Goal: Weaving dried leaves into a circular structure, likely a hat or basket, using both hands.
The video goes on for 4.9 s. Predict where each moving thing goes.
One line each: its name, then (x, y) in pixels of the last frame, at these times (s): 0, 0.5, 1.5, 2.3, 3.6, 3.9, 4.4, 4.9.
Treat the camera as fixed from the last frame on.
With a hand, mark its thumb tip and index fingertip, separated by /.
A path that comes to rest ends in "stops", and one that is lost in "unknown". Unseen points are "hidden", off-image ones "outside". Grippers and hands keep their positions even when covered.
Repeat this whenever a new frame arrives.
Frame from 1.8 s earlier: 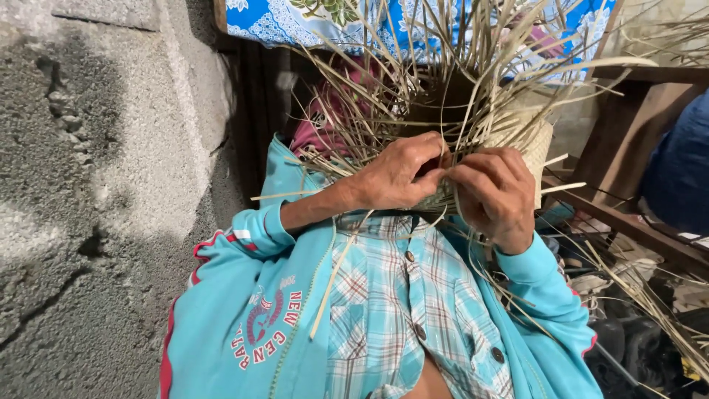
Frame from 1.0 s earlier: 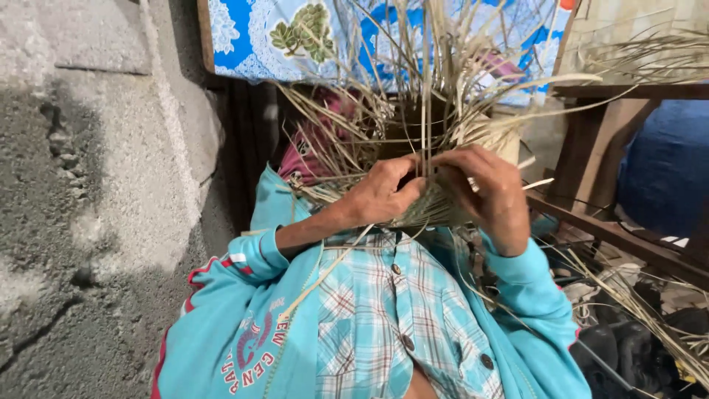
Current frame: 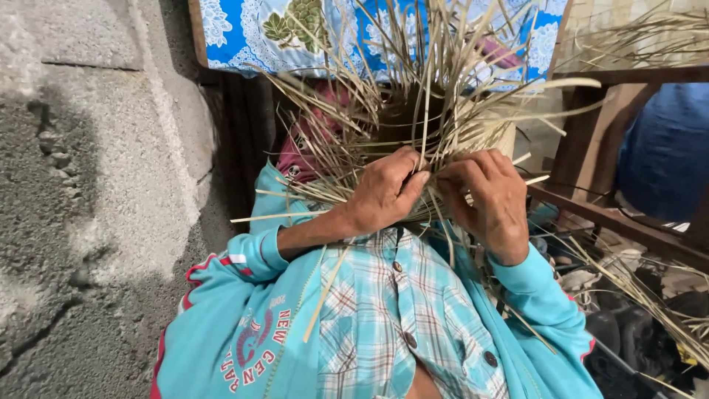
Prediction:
left hand: (426, 171)/(421, 178) (431, 183)/(412, 188) (427, 167)/(421, 183) (421, 173)/(420, 177) (431, 168)/(423, 182) (436, 165)/(433, 179) (445, 182)/(450, 174) (436, 176)/(414, 196)
right hand: (438, 182)/(442, 176) (438, 196)/(431, 185) (442, 201)/(440, 196) (436, 172)/(433, 160) (446, 191)/(443, 179) (442, 188)/(435, 177) (458, 180)/(446, 166) (442, 177)/(441, 164)

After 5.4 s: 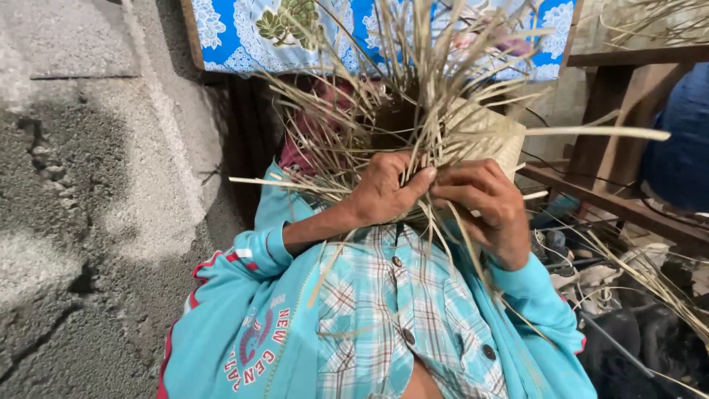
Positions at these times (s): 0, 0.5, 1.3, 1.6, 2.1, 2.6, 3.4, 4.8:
left hand: (437, 165)/(418, 194) (433, 172)/(402, 185) (417, 165)/(414, 162) (418, 170)/(414, 163) (443, 167)/(430, 175) (437, 166)/(430, 166) (410, 218)/(412, 219) (396, 177)/(400, 180)
right hand: (441, 205)/(437, 198) (439, 182)/(435, 173) (431, 167)/(422, 154) (431, 184)/(426, 166) (445, 211)/(446, 203) (561, 293)/(561, 284) (502, 153)/(506, 156) (412, 212)/(396, 203)

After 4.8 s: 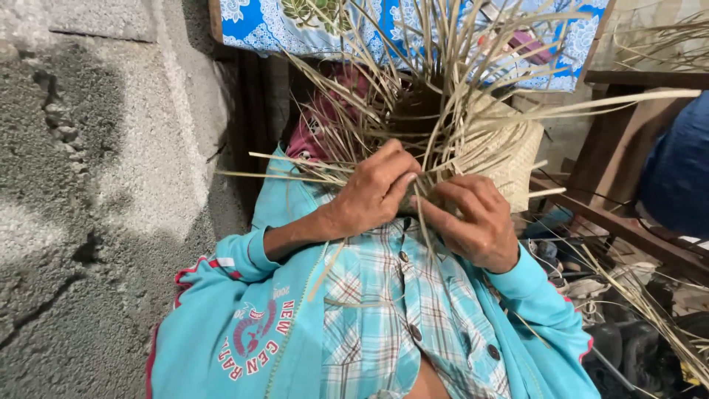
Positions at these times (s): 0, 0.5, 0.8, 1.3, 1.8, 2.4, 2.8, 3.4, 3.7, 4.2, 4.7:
left hand: (416, 171)/(420, 175) (429, 193)/(423, 193) (433, 193)/(429, 187) (435, 191)/(430, 191) (445, 200)/(436, 198) (439, 193)/(435, 195) (425, 182)/(422, 190) (433, 179)/(430, 187) (429, 168)/(435, 171) (439, 172)/(435, 181) (443, 173)/(442, 179)
right hand: (430, 208)/(416, 198) (440, 178)/(425, 177) (445, 178)/(447, 187) (459, 185)/(464, 188) (454, 189)/(465, 187) (472, 190)/(485, 197) (559, 121)/(574, 122) (439, 174)/(442, 161) (439, 177)/(436, 173) (442, 193)/(443, 187) (454, 189)/(457, 183)

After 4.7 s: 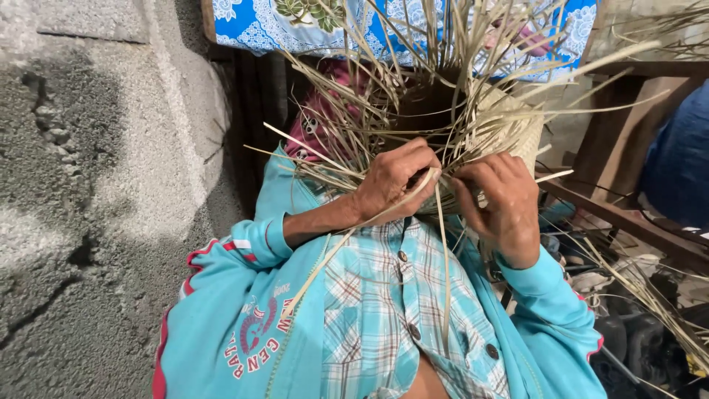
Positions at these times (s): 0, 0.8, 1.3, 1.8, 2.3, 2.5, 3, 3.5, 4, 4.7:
left hand: (439, 168)/(439, 174) (437, 177)/(435, 178) (435, 159)/(431, 170) (438, 157)/(435, 168) (440, 160)/(438, 164) (445, 162)/(441, 162) (454, 170)/(451, 173) (446, 168)/(439, 178) (447, 164)/(450, 167) (461, 160)/(443, 178)
right hand: (452, 184)/(455, 178) (443, 171)/(439, 167) (450, 156)/(446, 147) (450, 176)/(451, 169) (456, 177)/(459, 165) (455, 181)/(453, 171) (469, 173)/(461, 166) (475, 149)/(468, 145) (463, 164)/(461, 144) (472, 183)/(476, 176)

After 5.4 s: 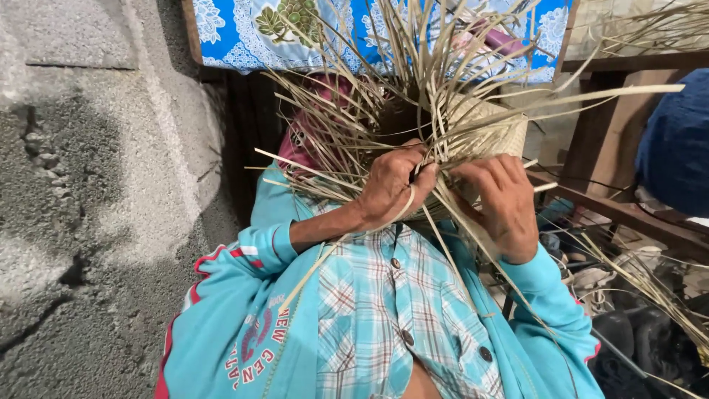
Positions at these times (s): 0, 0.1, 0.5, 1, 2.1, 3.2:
partly woven dried-leaf basket: (439, 140) (438, 140) (436, 139) (438, 142) (439, 135) (423, 124)
left hand: (435, 164)/(416, 186) (437, 163)/(416, 185) (443, 164)/(430, 184) (445, 180)/(441, 181) (442, 175)/(430, 181) (421, 140)/(423, 147)
right hand: (448, 191)/(453, 174) (448, 190)/(448, 176) (446, 184)/(446, 176) (457, 174)/(449, 174) (465, 157)/(465, 152) (417, 163)/(427, 154)

